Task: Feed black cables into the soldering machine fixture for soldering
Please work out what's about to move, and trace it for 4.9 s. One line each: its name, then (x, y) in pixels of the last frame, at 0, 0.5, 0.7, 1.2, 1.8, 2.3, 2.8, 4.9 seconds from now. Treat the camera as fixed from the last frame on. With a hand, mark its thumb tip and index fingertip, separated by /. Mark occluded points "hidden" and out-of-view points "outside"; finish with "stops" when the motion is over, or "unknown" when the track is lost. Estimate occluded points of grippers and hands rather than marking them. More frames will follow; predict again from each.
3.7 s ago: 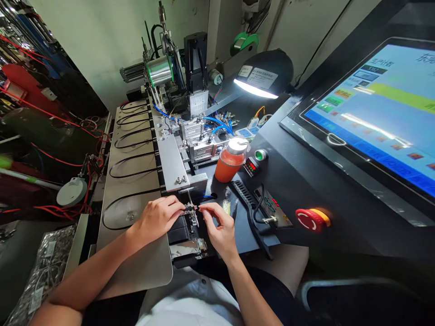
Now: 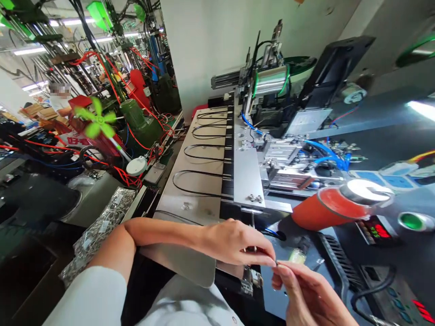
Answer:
black cable: (155, 212) (172, 203) (171, 203) (149, 211) (147, 207) (150, 207) (167, 201) (170, 178)
left hand: (273, 264)/(270, 269) (259, 248)/(254, 252) (261, 247)/(255, 252) (252, 226)/(247, 236) (243, 221)/(241, 230) (245, 221)/(242, 230) (245, 228)/(253, 230) (172, 146)/(181, 161)
right hand: (279, 268)/(279, 268) (269, 252)/(264, 260) (272, 253)/(268, 266) (277, 245)/(268, 255) (283, 249)/(275, 262) (265, 225)/(265, 241) (262, 223)/(263, 241) (302, 265)/(280, 268)

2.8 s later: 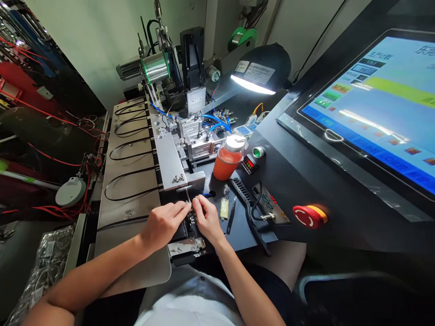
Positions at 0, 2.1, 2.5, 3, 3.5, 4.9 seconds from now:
black cable: (97, 231) (80, 208) (107, 220) (112, 225) (105, 221) (99, 214)
left hand: (183, 211)/(191, 207) (53, 173)/(94, 180) (192, 214)/(194, 219) (195, 218)/(193, 227) (182, 204)/(182, 214) (184, 211)/(189, 209)
right hand: (194, 199)/(199, 212) (217, 221)/(210, 230) (204, 216)/(201, 219) (204, 221)/(202, 234) (214, 211)/(212, 224) (194, 199)/(199, 212)

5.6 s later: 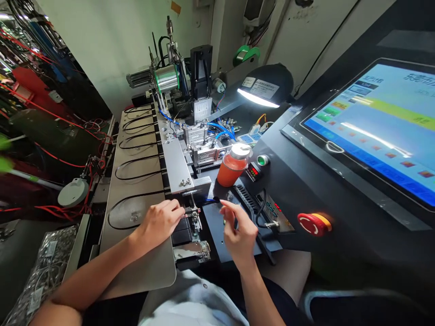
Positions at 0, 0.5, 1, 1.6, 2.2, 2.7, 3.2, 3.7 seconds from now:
black cable: (109, 217) (112, 195) stops
black cable: hidden hidden hidden (80, 254) (105, 229) (86, 242) stops
left hand: (184, 214)/(180, 218) (75, 200)/(79, 203) (89, 212)/(86, 216) (189, 218)/(191, 222) (199, 226)/(198, 232) (192, 210)/(192, 219) (188, 208)/(189, 214) (188, 209)/(188, 214)

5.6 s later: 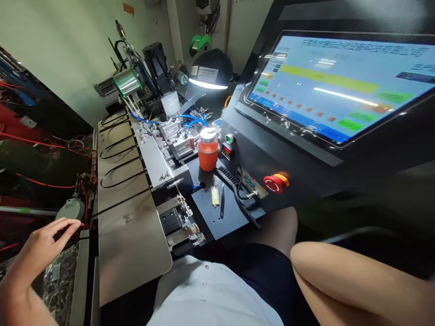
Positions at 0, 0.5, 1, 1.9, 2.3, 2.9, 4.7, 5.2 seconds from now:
black cable: (91, 217) (87, 219) (81, 222) (108, 233) (102, 232) (101, 232) (96, 211) (96, 211)

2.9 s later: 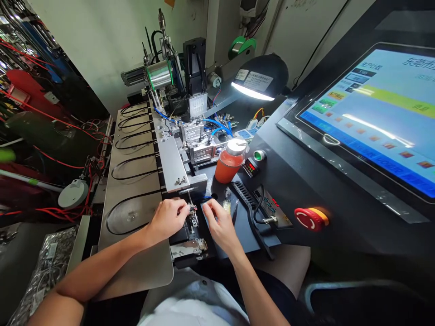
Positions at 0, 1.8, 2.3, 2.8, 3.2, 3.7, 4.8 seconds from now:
black cable: (107, 223) (106, 201) stops
black cable: hidden hidden hidden hidden (96, 235) (99, 237) (75, 259)
left hand: (187, 206)/(188, 216) (94, 182)/(104, 181) (90, 222)/(85, 221) (59, 210)/(61, 206) (181, 211)/(183, 211) (197, 222)/(196, 230) (185, 206)/(187, 214)

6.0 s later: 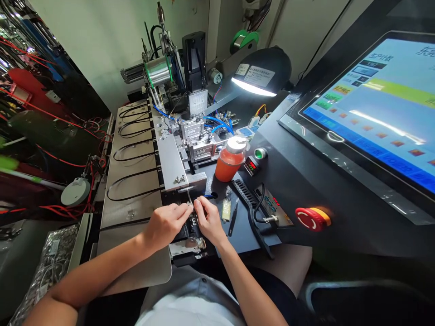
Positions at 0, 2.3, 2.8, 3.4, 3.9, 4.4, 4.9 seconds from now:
black cable: (99, 230) hidden (96, 227) (112, 227) (106, 224) (107, 222) (103, 222)
right hand: (195, 201)/(200, 213) (221, 221)/(214, 227) (215, 219)/(210, 221) (207, 218)/(204, 227) (216, 211)/(215, 223) (211, 208)/(210, 219) (194, 200)/(198, 212)

